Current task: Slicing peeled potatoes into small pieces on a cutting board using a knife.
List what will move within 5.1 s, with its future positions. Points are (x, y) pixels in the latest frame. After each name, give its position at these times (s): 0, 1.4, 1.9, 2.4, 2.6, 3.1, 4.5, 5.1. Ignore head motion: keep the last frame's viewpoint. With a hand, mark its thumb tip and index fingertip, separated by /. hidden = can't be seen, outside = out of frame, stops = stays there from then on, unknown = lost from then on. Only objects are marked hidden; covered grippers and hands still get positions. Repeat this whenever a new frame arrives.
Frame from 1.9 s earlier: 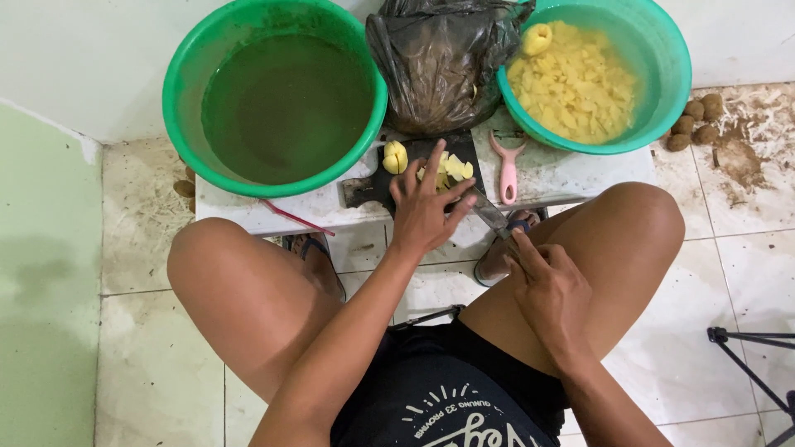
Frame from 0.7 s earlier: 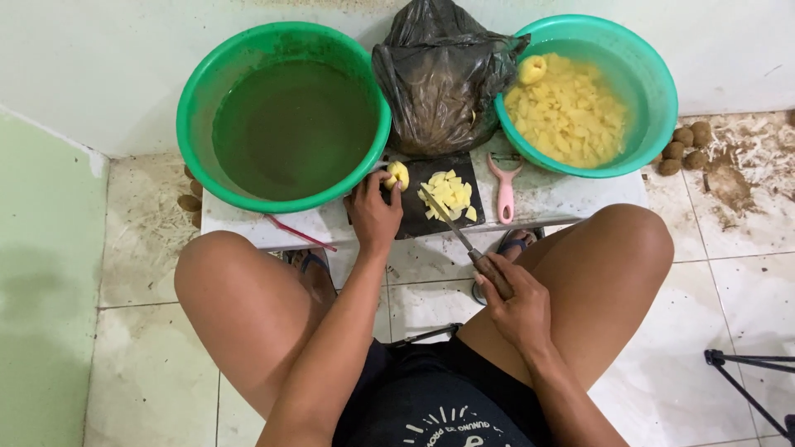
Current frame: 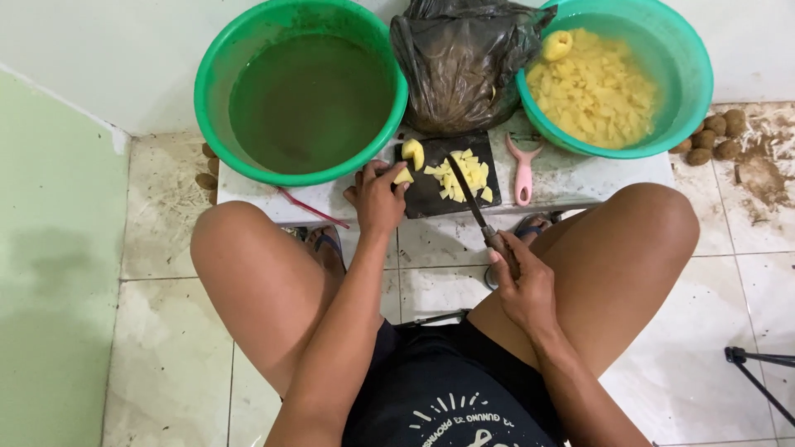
kitchen knife: (483, 225) (460, 230) (459, 228) (455, 230) (453, 229) (449, 231) (447, 237) (453, 248)
peeled potato wedge: (402, 178) (413, 184) stops
left hand: (406, 184)/(403, 166) (417, 188)/(414, 176) (419, 190)/(419, 184) (422, 194)/(413, 179) (422, 194)/(417, 179) stops
right hand: (491, 257)/(500, 235) (473, 255)/(477, 244) (468, 249)/(474, 238) (464, 255)/(469, 242) (461, 255)/(467, 241) (457, 258)/(464, 242) (452, 266)/(459, 247) (460, 278)/(463, 266)

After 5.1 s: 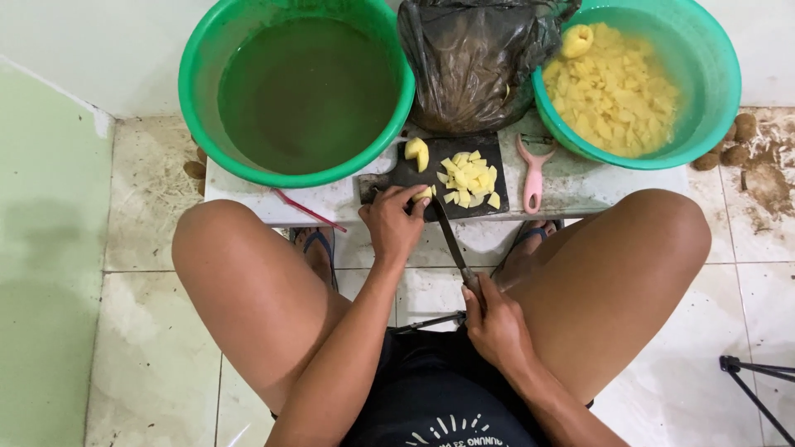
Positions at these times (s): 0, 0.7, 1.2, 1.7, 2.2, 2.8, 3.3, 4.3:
kitchen knife: (461, 263) (457, 252) (452, 249) (470, 277) (461, 265) (470, 263) (461, 260) (468, 268)
right hand: (468, 296)/(471, 283) (465, 289)/(470, 269) (453, 279)/(465, 258) (481, 312)/(489, 295) (469, 298)/(473, 289) (479, 298)/(484, 283) (469, 295)/(475, 278) (472, 300)/(483, 285)

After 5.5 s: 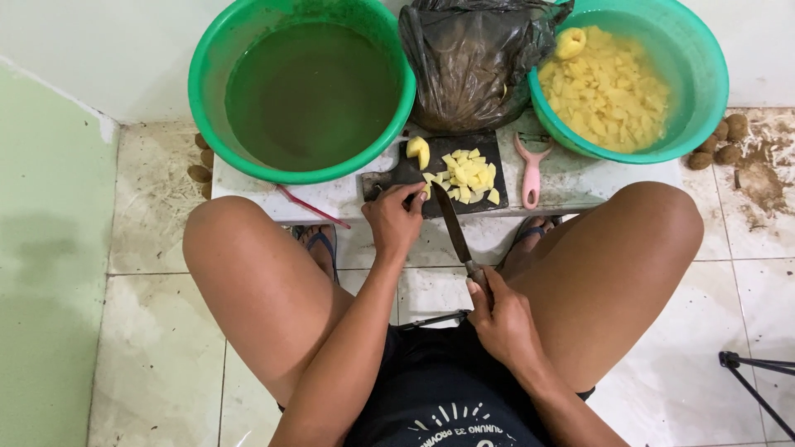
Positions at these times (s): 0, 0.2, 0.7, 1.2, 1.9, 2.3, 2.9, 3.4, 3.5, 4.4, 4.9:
right hand: (469, 284)/(478, 269) (469, 284)/(478, 268) (460, 280)/(473, 263) (465, 286)/(478, 274) (473, 288)/(476, 284) (464, 281)/(477, 268) (456, 279)/(467, 264) (475, 293)/(478, 286) (471, 290)/(476, 283) (462, 283)/(474, 268) (456, 280)/(470, 264)

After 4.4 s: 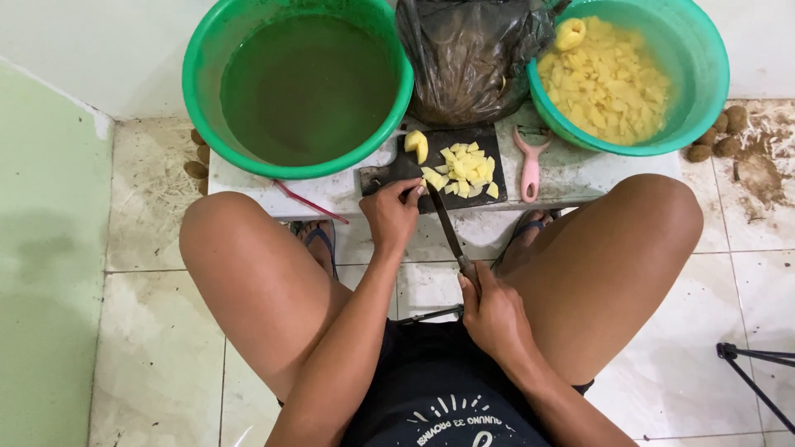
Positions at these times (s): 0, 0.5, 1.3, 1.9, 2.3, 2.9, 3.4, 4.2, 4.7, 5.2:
right hand: (460, 277)/(472, 262) (454, 274)/(467, 258) (469, 293)/(475, 279) (457, 280)/(471, 263) (451, 271)/(465, 254) (459, 277)/(472, 260) (449, 268)/(462, 251) (466, 285)/(471, 272) (453, 271)/(464, 256) (464, 287)/(479, 273)

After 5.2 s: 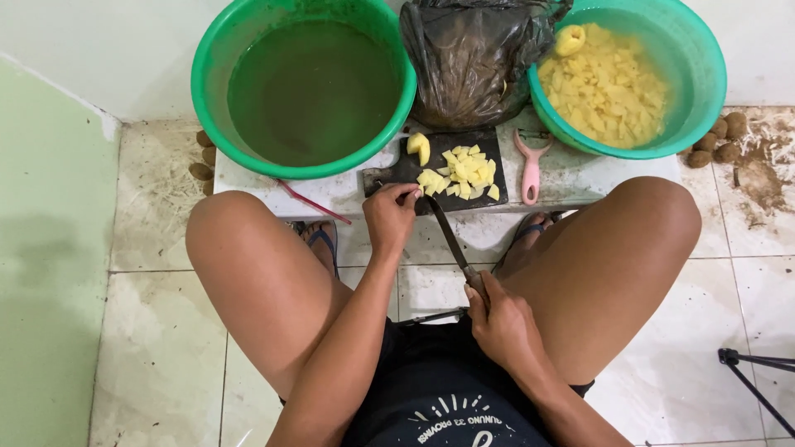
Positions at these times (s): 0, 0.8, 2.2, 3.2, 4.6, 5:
kitchen knife: (463, 263) (454, 250) (455, 258) (456, 253) (460, 262) (462, 255)

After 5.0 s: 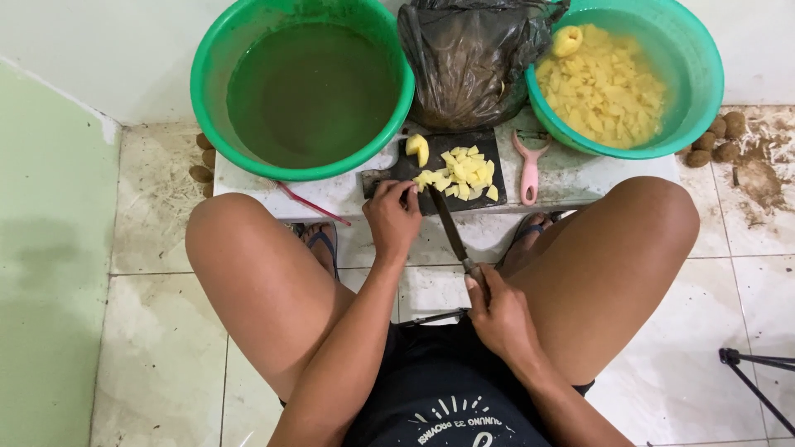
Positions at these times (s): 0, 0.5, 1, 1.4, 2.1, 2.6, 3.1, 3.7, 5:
kitchen knife: (461, 253) (461, 240) (487, 230) (506, 231) (524, 229) (510, 225) (501, 227) (492, 228) (464, 240)
peeled potato chunk: (417, 149) (417, 149) (417, 149) (417, 149) (419, 146) (417, 147) (414, 149) (410, 176) (406, 186)
left hand: (413, 187)/(414, 185) (395, 188)/(396, 177) (433, 188)/(434, 177) (494, 200)/(491, 191) (418, 160)/(413, 154) (414, 169)/(410, 157) (420, 158)/(411, 157) (413, 182)/(409, 173) (411, 195)/(404, 179)
right hand: (467, 281)/(477, 267) (465, 265)/(473, 251) (489, 265)/(505, 241) (509, 270)/(519, 237) (528, 272)/(542, 245) (515, 270)/(532, 245) (507, 269)/(522, 246) (504, 272)/(516, 247) (476, 273)/(486, 252)

